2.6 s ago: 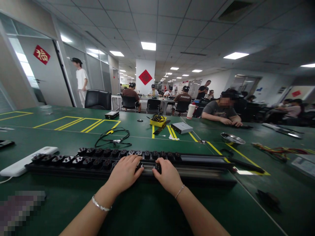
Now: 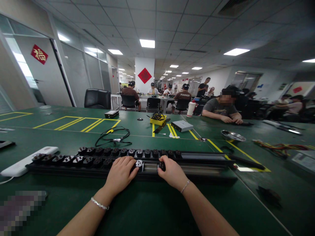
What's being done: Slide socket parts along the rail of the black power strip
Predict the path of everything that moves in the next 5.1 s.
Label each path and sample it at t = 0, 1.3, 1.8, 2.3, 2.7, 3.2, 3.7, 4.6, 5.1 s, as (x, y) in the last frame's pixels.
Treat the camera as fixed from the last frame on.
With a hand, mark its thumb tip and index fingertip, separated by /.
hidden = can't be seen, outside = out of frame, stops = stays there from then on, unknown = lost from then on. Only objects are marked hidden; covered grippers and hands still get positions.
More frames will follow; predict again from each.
black socket module: (162, 166) (165, 166) (166, 166) (167, 166) (167, 166) (168, 166) stops
right hand: (160, 169)/(160, 162) (162, 171)/(162, 162) (164, 170)/(162, 162) (165, 170)/(162, 163) (165, 170)/(163, 163) (166, 170)/(163, 163) (166, 170)/(163, 163) (168, 170)/(165, 164) (169, 170)/(166, 165)

